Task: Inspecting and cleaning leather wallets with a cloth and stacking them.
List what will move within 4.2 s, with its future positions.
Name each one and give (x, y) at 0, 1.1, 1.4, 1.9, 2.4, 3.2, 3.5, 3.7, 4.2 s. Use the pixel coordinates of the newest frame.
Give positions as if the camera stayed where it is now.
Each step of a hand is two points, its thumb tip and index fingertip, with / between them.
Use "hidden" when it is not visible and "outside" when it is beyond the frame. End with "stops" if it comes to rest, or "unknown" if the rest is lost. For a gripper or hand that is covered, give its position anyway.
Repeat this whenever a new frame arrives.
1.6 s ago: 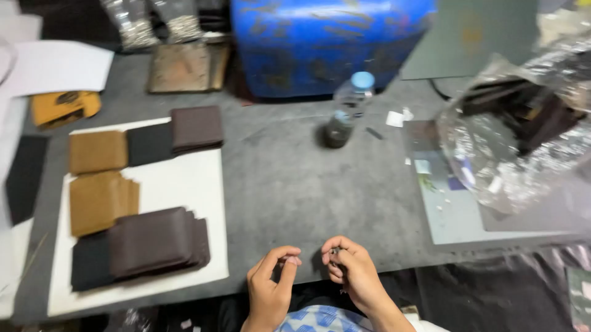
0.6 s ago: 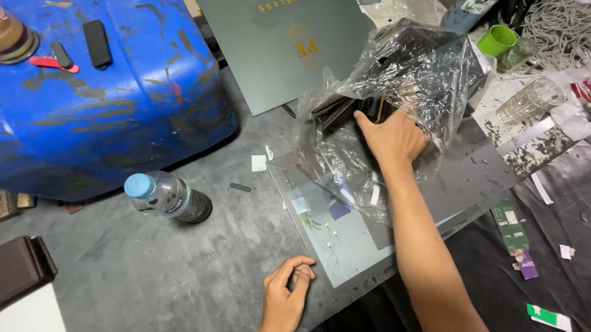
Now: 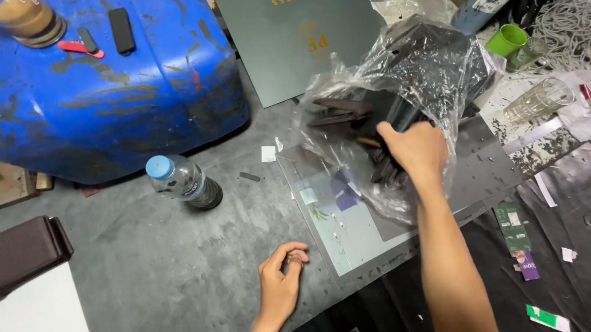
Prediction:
dark brown leather bifold wallet: (340, 107) (340, 107) (340, 107) (323, 157) (299, 224) (310, 233) (311, 232) (310, 233) (297, 243)
clear plastic bag: (397, 111) (417, 120) (417, 120) (417, 120) (417, 120) (417, 120) (420, 112) (419, 112) (416, 146)
bunch of black, tan and brown wallets: (388, 134) (308, 206) (300, 209) (296, 205) stops
bunch of dark brown wallets: (407, 140) (407, 140) (407, 140) (407, 140) (407, 140) (422, 136) (416, 134) (419, 129) (385, 192)
left hand: (295, 258)/(307, 249) (303, 247)/(277, 211) (275, 243)/(257, 218) (280, 250)/(270, 219) (286, 246)/(271, 222) (293, 251)/(287, 231) (293, 250)/(289, 231) (292, 250)/(289, 231) (278, 254)/(278, 237)
right hand: (384, 129)/(408, 147) (314, 233)/(319, 207) (347, 193)/(346, 193) (332, 167)/(341, 170) (332, 221)/(328, 216) (405, 152)/(457, 137) (386, 142)/(452, 126) (411, 141)/(456, 126) (390, 199)/(405, 184)

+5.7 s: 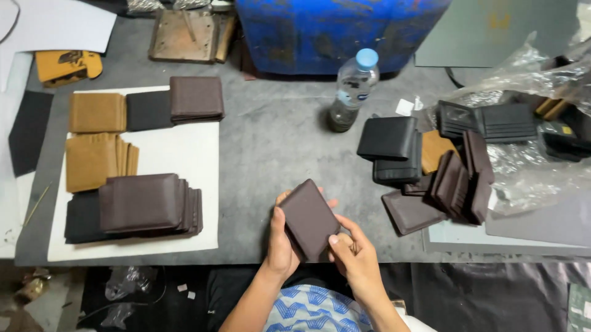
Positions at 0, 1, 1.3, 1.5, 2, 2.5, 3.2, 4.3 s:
dark brown leather bifold wallet: (309, 219) (283, 223) (284, 225) (281, 218) (278, 222) (306, 220) (284, 227) (285, 223)
small beige cleaning cloth: (349, 243) (319, 210) (318, 204) (278, 241) (311, 230) (299, 225) (281, 219) hidden
left hand: (279, 208)/(305, 193) (259, 207)/(294, 185) (264, 212)/(299, 193) (238, 204)/(271, 176) (235, 207)/(276, 184) (264, 213)/(274, 191) (260, 212)/(290, 190) (259, 203)/(273, 191)
right hand: (333, 236)/(330, 219) (273, 252)/(293, 191) (270, 248)/(290, 188) (243, 326)/(238, 258) (288, 282)/(287, 245) (334, 227)/(331, 208) (272, 286)/(281, 220) (303, 251)/(295, 213)

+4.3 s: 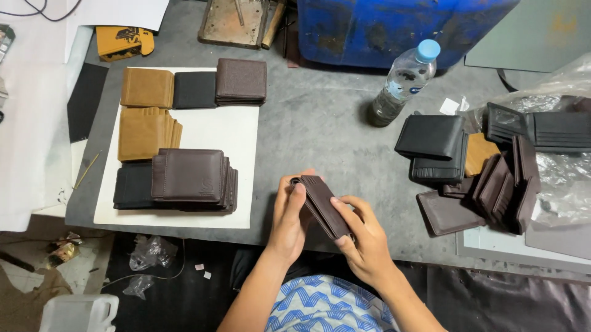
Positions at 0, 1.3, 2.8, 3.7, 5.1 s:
dark brown leather bifold wallet: (323, 208) (333, 203) (309, 209) (291, 193) (317, 203)
small beige cleaning cloth: hidden (332, 250) (343, 236) (411, 207) hidden
left hand: (300, 186)/(311, 177) (336, 220)/(332, 186) (318, 215)/(306, 178) (269, 184)/(288, 170) (298, 195)/(321, 175)
right hand: (341, 236)/(333, 200) (335, 252)/(328, 222) (332, 222)/(340, 239) (408, 221)/(411, 201) (310, 238)/(318, 199)

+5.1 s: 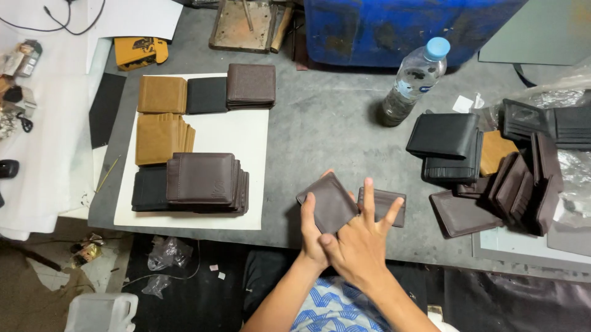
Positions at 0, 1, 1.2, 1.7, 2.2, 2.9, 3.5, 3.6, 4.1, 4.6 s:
dark brown leather bifold wallet: (328, 203) (315, 205) (318, 205) (333, 210) (329, 217) (329, 217) (321, 208) (319, 207) (323, 204) (313, 206)
small beige cleaning cloth: hidden (374, 206) (371, 201) (349, 212) (357, 203) (368, 192) (331, 201) (330, 221) (342, 198) (358, 210)
left hand: (309, 194)/(331, 175) (278, 188)/(313, 173) (284, 188)/(316, 171) (336, 198)/(330, 171) (272, 211)/(270, 165) (286, 220)/(329, 185) (279, 222)/(304, 172) (271, 213)/(295, 167) (281, 214)/(306, 165) (259, 203)/(291, 166)
right hand: (320, 237)/(329, 198) (369, 217)/(369, 216) (386, 212)/(374, 205) (344, 252)/(347, 209) (379, 233)/(385, 211) (381, 219)/(374, 196) (310, 256)/(321, 221) (313, 258)/(318, 243) (322, 249)/(328, 204) (347, 229)/(356, 199)

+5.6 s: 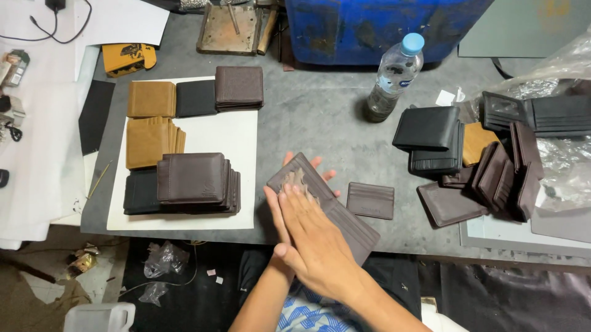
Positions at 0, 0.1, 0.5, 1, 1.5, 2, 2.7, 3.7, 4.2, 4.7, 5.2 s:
dark brown leather bifold wallet: (325, 208) (322, 207) (315, 207) (314, 208) (310, 208) (319, 196) (325, 213) (328, 200) (340, 226) (313, 220) (307, 209)
small beige cleaning cloth: (295, 183) (306, 185) (303, 177) (368, 219) (357, 251) (327, 191) (382, 193) (357, 245) (378, 206) (402, 201) (376, 200)
left hand: (265, 186)/(288, 155) (262, 187)/(282, 153) (267, 194)/(283, 160) (265, 181)/(270, 160) (269, 189)/(335, 177) (304, 209)/(336, 190) (303, 202)/(358, 192) (302, 197)/(341, 195) (335, 240)/(356, 230) (330, 211)/(294, 171) (316, 197)/(269, 164)
right hand: (276, 248)/(280, 195) (274, 243)/(292, 191) (271, 234)/(293, 180) (349, 221)/(346, 211) (356, 240)/(349, 233) (315, 225)/(331, 166) (388, 181)/(372, 181) (351, 252)/(340, 222) (363, 202)/(371, 175) (381, 195)/(390, 176) (367, 215)/(377, 179)

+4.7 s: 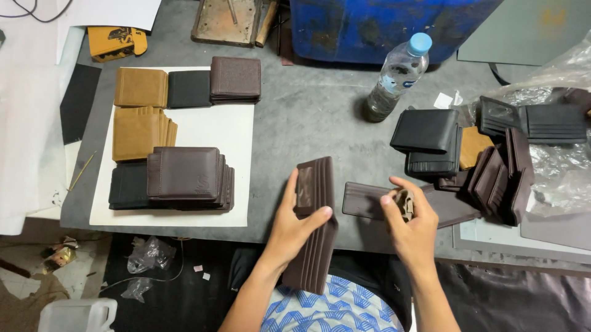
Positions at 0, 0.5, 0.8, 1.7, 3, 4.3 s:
dark brown leather bifold wallet: (314, 221) (308, 210) (305, 203) (317, 226) (291, 218) (310, 216)
brown leather card holder insert: (365, 201) (361, 201) (393, 195) (379, 197) stops
small beige cleaning cloth: (404, 204) (376, 201) (416, 209) (343, 173) (313, 228) (345, 249)
left hand: (333, 213)/(295, 170) (318, 198)/(270, 162) (301, 194)/(260, 161) (328, 227)/(297, 170) (284, 177)/(301, 178) (297, 181)/(303, 170)
right hand: (383, 198)/(392, 178) (366, 216)/(378, 181) (399, 200)/(405, 191) (349, 195)/(338, 179) (319, 270)/(301, 258) (337, 218)/(323, 210)

